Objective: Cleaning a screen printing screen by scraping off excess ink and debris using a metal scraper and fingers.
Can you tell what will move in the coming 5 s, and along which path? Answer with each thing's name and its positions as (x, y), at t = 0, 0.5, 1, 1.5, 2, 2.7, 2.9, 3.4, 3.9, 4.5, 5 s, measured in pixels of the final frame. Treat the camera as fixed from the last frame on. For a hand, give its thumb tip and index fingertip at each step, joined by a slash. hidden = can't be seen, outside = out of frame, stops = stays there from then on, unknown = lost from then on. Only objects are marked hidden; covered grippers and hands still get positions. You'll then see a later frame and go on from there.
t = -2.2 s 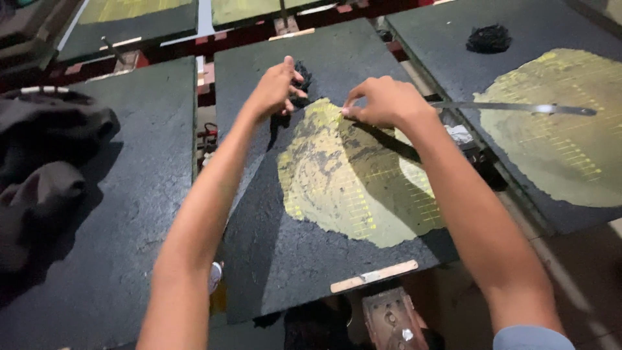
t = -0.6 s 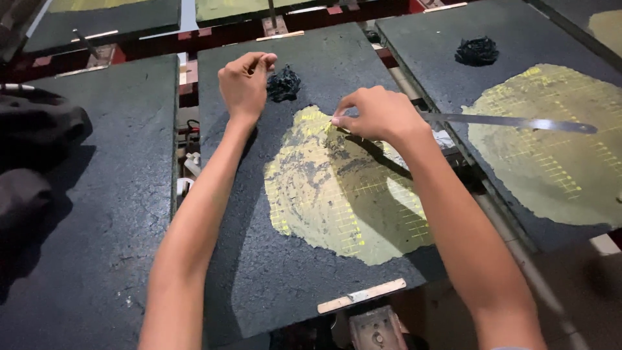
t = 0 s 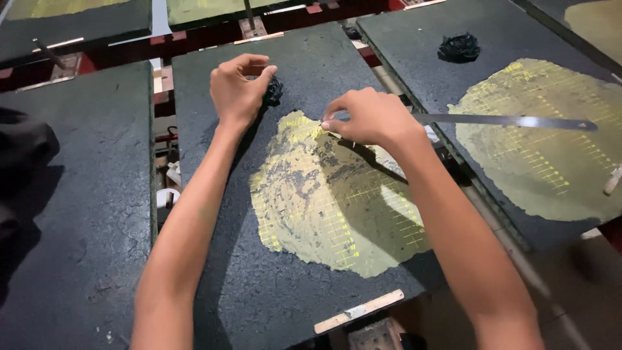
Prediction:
long steel ruler scraper: (461, 119) (469, 117) (476, 116) (473, 117) (474, 117) (470, 117) (473, 117) (474, 117) (471, 118) stops
clump of black ink scrapings: (272, 90) (272, 90) (272, 90) (272, 90) (272, 86) (278, 89) (279, 90) (274, 82) (264, 79) (251, 76) (277, 98)
left hand: (273, 65)/(268, 62) (278, 67)/(254, 63) (277, 64)/(260, 73) (257, 76)/(258, 72) (279, 86)/(265, 91) (288, 86)/(280, 82) (300, 84)/(277, 85) (289, 68)/(275, 79) (259, 55)/(250, 88) (243, 48)/(263, 66) (280, 54)/(289, 53)

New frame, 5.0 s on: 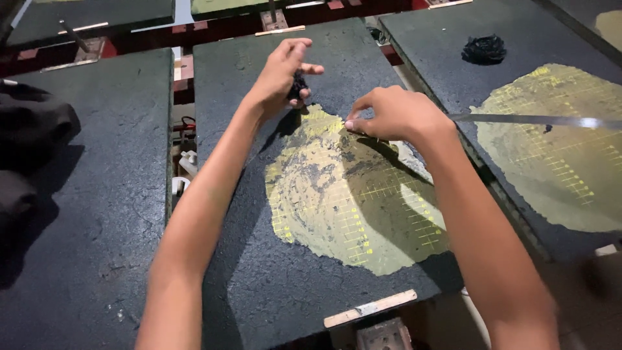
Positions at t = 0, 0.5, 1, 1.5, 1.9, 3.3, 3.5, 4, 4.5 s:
long steel ruler scraper: (491, 118) (496, 121) (493, 121) (492, 123) (488, 124) (497, 120) (494, 119) (441, 133) (419, 117)
clump of black ink scrapings: (296, 87) (300, 75) (304, 61) (309, 45) (297, 42) (288, 58) (293, 76) hidden hidden
left hand: (302, 44)/(310, 44) (347, 62)/(338, 108) (343, 90)/(345, 60) (318, 38)/(315, 1) (316, 30)/(313, 21) (289, 71)/(275, 33) (300, 81)/(294, 63) (312, 99)/(308, 97) (312, 97)/(303, 90)
right hand: (347, 125)/(351, 122) (352, 129)/(352, 120) (347, 129)/(349, 121) (353, 128)/(347, 124) (353, 129)/(349, 120) (355, 127)/(350, 120) (355, 124)/(349, 117) (328, 119)/(330, 118) (325, 117)/(325, 111)

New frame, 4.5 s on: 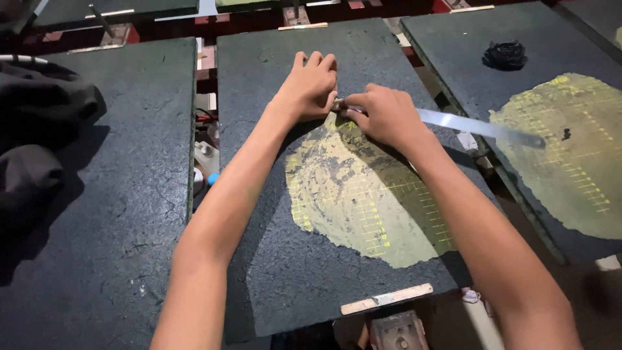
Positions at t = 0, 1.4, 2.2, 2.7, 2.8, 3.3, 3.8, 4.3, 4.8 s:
long steel ruler scraper: (440, 119) (435, 114) (430, 128) (432, 130) (427, 132) (422, 143) (425, 141) (430, 141) (431, 135)
left hand: (333, 94)/(324, 87) (333, 88)/(325, 97) (328, 72)/(325, 94) (336, 90)/(324, 87) (335, 91)/(324, 87) (328, 90)/(328, 85) (326, 88)/(330, 69) stops
right hand: (346, 114)/(346, 108) (342, 103)/(345, 96) (354, 88)/(357, 88) (349, 95)/(356, 88) (348, 97)/(352, 88) (355, 100)/(352, 93) (353, 101)/(349, 94) (348, 99)/(351, 109) (343, 99)/(343, 92)

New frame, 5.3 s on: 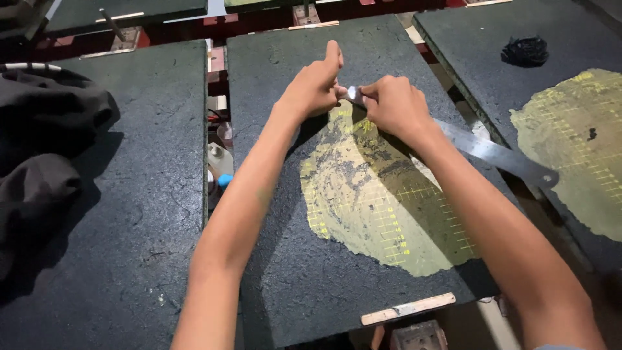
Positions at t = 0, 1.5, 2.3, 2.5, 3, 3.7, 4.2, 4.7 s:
long steel ruler scraper: (451, 134) (460, 135) (462, 94) (462, 104) (467, 109) (482, 108) (438, 135) (454, 121)
left hand: (336, 90)/(339, 70) (333, 91)/(349, 68) (329, 88)/(344, 67) (330, 86)/(344, 66) (337, 64)/(339, 60) (337, 46)/(327, 44) (314, 41)/(320, 42) (322, 54)/(320, 42)
right hand: (366, 100)/(360, 95) (358, 114)/(367, 114) (362, 103)/(368, 110) (361, 105)/(369, 114) (355, 108)/(366, 120) (351, 110)/(366, 118) (352, 106)/(356, 118) (345, 97)/(355, 105)

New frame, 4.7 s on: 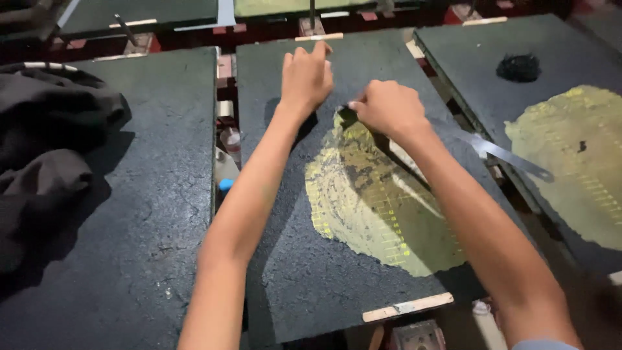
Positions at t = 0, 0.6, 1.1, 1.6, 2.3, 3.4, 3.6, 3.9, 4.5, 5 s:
long steel ruler scraper: (451, 131) (447, 123) (437, 124) (428, 132) (419, 138) (416, 145) (418, 138) (449, 129) (433, 134) (423, 145)
left hand: (327, 66)/(326, 55) (331, 82)/(328, 81) (319, 85)/(332, 89) (322, 86)/(340, 62) (323, 83)/(321, 97) (316, 96)/(313, 88) (337, 103)/(322, 92) (322, 95)/(322, 92) (322, 96)/(323, 102) (326, 92)/(324, 95)
right hand: (349, 106)/(358, 115) (354, 107)/(363, 116) (361, 103)/(360, 111) (360, 107)/(361, 117) (360, 111)/(359, 118) (360, 110)/(356, 116) (357, 110)/(355, 112) (350, 94)/(354, 93) (359, 113)/(358, 119) (349, 104)/(351, 108)

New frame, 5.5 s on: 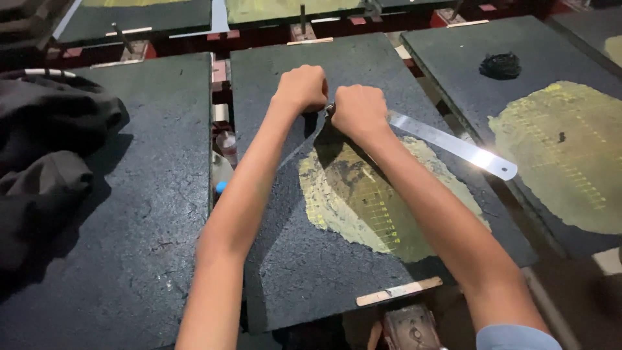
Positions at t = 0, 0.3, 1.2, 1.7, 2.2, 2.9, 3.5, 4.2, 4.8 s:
long steel ruler scraper: (421, 130) (417, 126) (405, 141) (402, 142) (399, 143) (393, 124) (387, 106) (397, 121) (402, 126)
left hand: (317, 97)/(320, 101) (313, 98)/(316, 101) (316, 97)/(317, 99) (316, 97)/(316, 100) (316, 99)/(307, 96) (326, 96)/(314, 91) (315, 99)/(313, 94) (319, 97)/(313, 97) (326, 84)/(317, 90)
right hand: (345, 106)/(351, 118) (347, 106)/(345, 111) (347, 107)/(348, 116) (349, 107)/(348, 117) (347, 106)/(347, 116) (331, 98)/(331, 103) (369, 89)/(367, 86) (370, 94)/(369, 90) (368, 95)/(367, 90)

